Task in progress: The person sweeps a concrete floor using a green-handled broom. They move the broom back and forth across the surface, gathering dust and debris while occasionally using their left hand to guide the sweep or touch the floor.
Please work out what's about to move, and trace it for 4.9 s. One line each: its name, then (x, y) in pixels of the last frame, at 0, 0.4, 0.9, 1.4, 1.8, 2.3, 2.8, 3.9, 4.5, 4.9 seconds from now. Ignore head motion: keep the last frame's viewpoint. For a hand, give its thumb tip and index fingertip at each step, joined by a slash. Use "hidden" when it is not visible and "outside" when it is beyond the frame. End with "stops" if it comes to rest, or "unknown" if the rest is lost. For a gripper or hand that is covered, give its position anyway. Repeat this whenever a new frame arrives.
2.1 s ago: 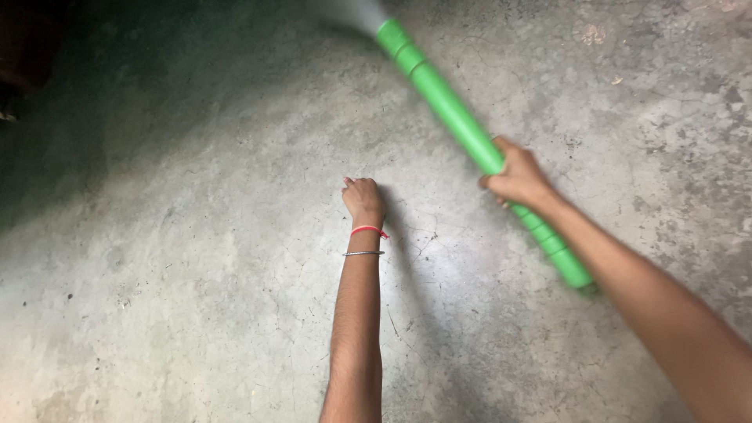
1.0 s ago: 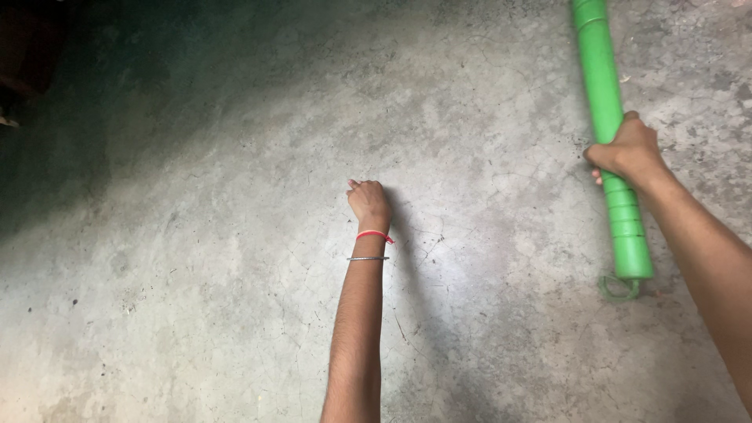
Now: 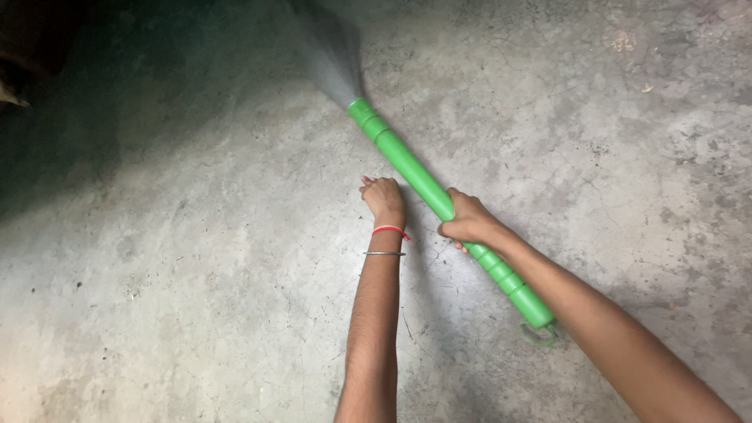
green-handled broom with grey bristles: (383, 137) (494, 75) (632, 102) (441, 154) (313, 213) (328, 172) (375, 230) (315, 142) (226, 264) (249, 226)
left hand: (385, 193)/(379, 181) (385, 193)/(380, 182) (391, 210)/(371, 179) (366, 285)/(316, 245) (355, 309)/(302, 270) (351, 324)/(295, 290) (342, 372)/(294, 328) stops
right hand: (449, 235)/(448, 203) (532, 218)/(542, 176) (598, 243)/(619, 212) (462, 272)/(465, 249) (378, 307)/(375, 283) (408, 275)/(409, 237) (429, 346)/(429, 303) (381, 217)/(386, 196) (323, 300)/(314, 273) (349, 289)/(341, 252)

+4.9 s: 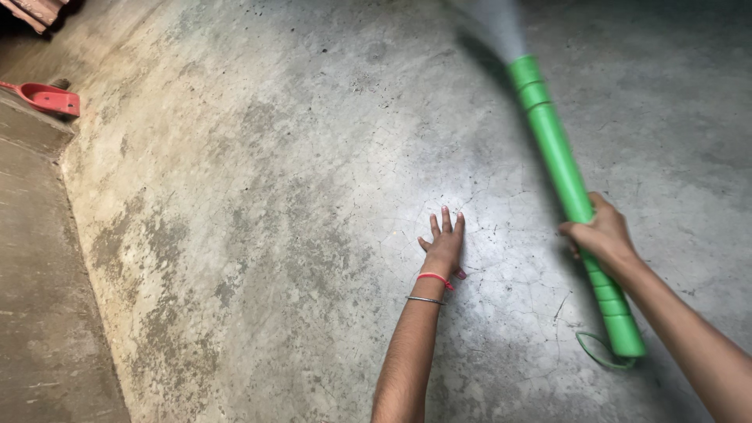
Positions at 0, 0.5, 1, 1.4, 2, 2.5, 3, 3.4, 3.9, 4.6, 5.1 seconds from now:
green-handled broom with grey bristles: (539, 110) (623, 131) (576, 126) outside (562, 179) outside (725, 247) (585, 189) outside (641, 92) (716, 41)
left hand: (460, 278)/(460, 213) (454, 258)/(460, 213) (516, 292)/(528, 253) (518, 291)/(527, 254) (514, 297)/(524, 249) (524, 314)/(528, 251) (518, 313)/(527, 248) (508, 285)/(519, 244) (626, 332)/(574, 260) (584, 289)/(568, 259) (650, 263)/(591, 213)
right hand: (563, 233)/(580, 201) (623, 250)/(637, 234) (635, 260)/(638, 219) (739, 255)/outside (591, 317)/(596, 279) (733, 408)/outside (649, 385)/(676, 365) (620, 329)/(622, 291) outside (742, 198)/(712, 176) outside

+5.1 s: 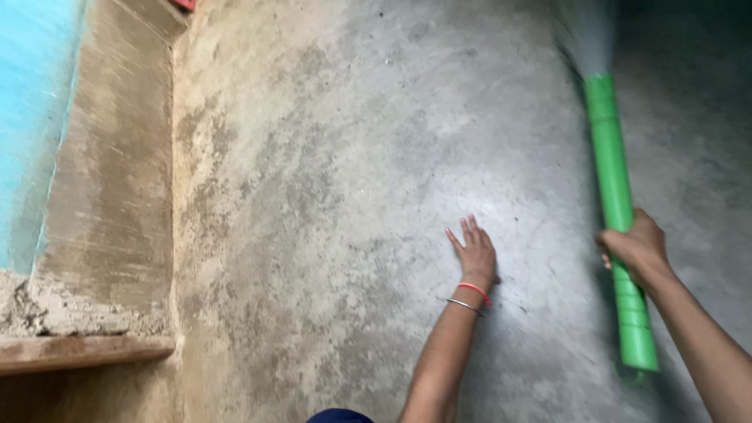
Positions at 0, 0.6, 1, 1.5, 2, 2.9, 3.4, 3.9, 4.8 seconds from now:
green-handled broom with grey bristles: (605, 123) (508, 121) (517, 80) (614, 15) (548, 34) (657, 56) (519, 32) outside outside
left hand: (498, 273)/(479, 224) (499, 240)/(487, 213) (509, 227)/(492, 207) (578, 142)/(600, 152) (569, 124)/(604, 135) (557, 194)/(520, 157) (546, 189)/(518, 156) (546, 190)/(520, 160) (542, 135)/(513, 109)
right hand: (601, 238)/(615, 223) (524, 216)/(534, 205) (537, 179)/(545, 166) (593, 120)/(607, 110) (572, 120)/(580, 110) (639, 79)/(645, 82) (560, 104)/(570, 87) (585, 68)/(591, 53) (582, 14)/(585, 5)

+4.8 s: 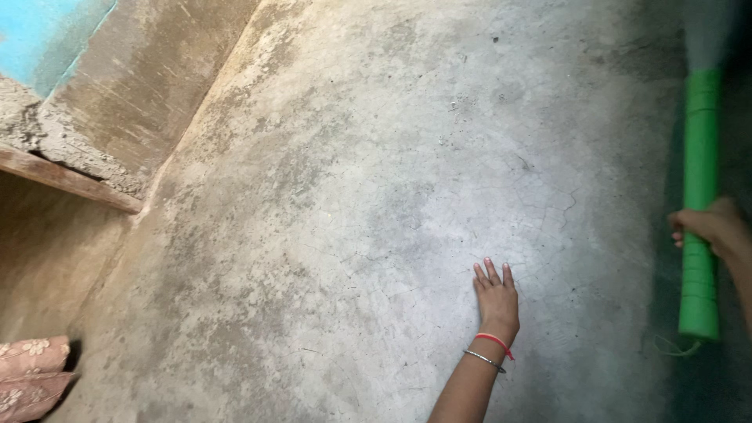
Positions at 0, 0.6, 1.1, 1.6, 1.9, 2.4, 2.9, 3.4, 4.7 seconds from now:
green-handled broom with grey bristles: (701, 115) (536, 94) (322, 332) outside outside (291, 363) outside outside outside
left hand: (504, 311)/(503, 264) (478, 325)/(444, 287) (336, 418)/(308, 417) outside outside outside outside outside outside
right hand: (673, 226)/(688, 217) (573, 206)/(583, 187) (414, 387)/(429, 371) outside outside (349, 421)/(379, 411) outside outside outside

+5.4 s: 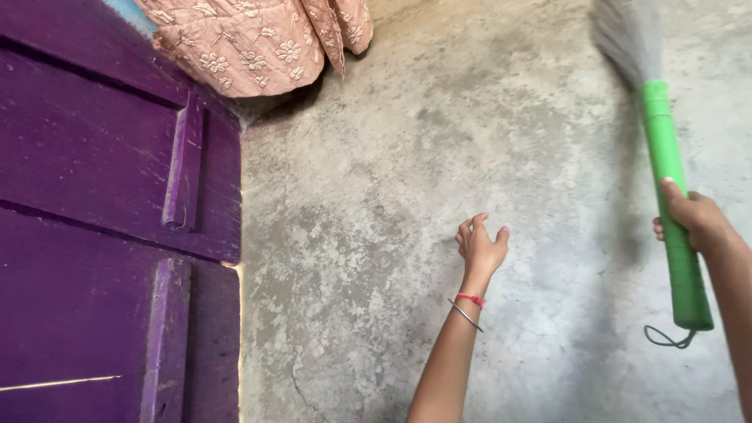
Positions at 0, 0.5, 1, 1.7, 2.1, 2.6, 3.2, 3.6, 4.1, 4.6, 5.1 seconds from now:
green-handled broom with grey bristles: (659, 121) (633, 199) (709, 261) outside (648, 298) outside (693, 242) (578, 296) (743, 224) (671, 410) outside
left hand: (507, 231)/(485, 215) (570, 241)/(553, 233) (618, 329)/(582, 302) (619, 249)/(572, 239) (579, 264)/(548, 259) (638, 304)/(607, 277) (726, 286)/(691, 282) (581, 310)/(553, 309) (625, 296)/(603, 292) (454, 329)/(463, 337) (650, 334)/(615, 323)
right hand: (659, 179)/(664, 204) (700, 301)/(706, 293) outside outside outside outside (750, 375)/outside (663, 368)/(657, 346) outside outside outside

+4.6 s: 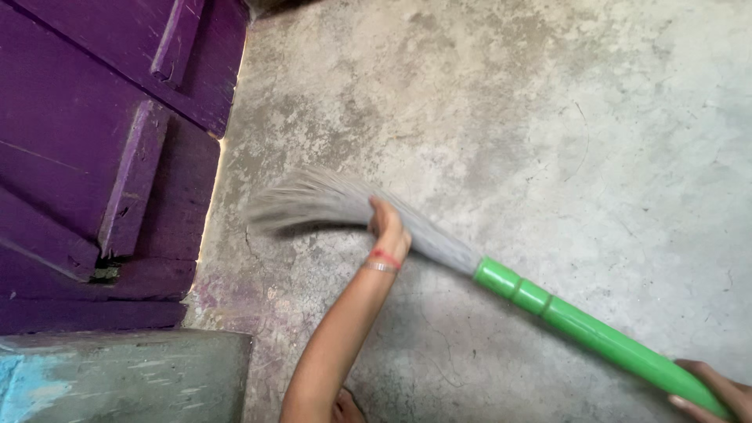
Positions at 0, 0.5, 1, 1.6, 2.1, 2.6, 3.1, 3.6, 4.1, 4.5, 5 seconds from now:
green-handled broom with grey bristles: (550, 308) (747, 319) outside outside outside (748, 7) (644, 28) outside outside (518, 11) outside
left hand: (372, 198)/(386, 217) (539, 226)/(521, 222) (709, 210)/(674, 183) outside/(723, 124) outside/(722, 42) outside/(648, 6) (628, 13)/(606, 20) (636, 7)/(611, 13) outside outside/(519, 6) outside
right hand: (661, 393)/(667, 356) (712, 358)/(734, 337) outside outside outside outside (701, 88)/(717, 96) outside (748, 70)/outside (569, 57)/(574, 72) (555, 6)/(557, 33)

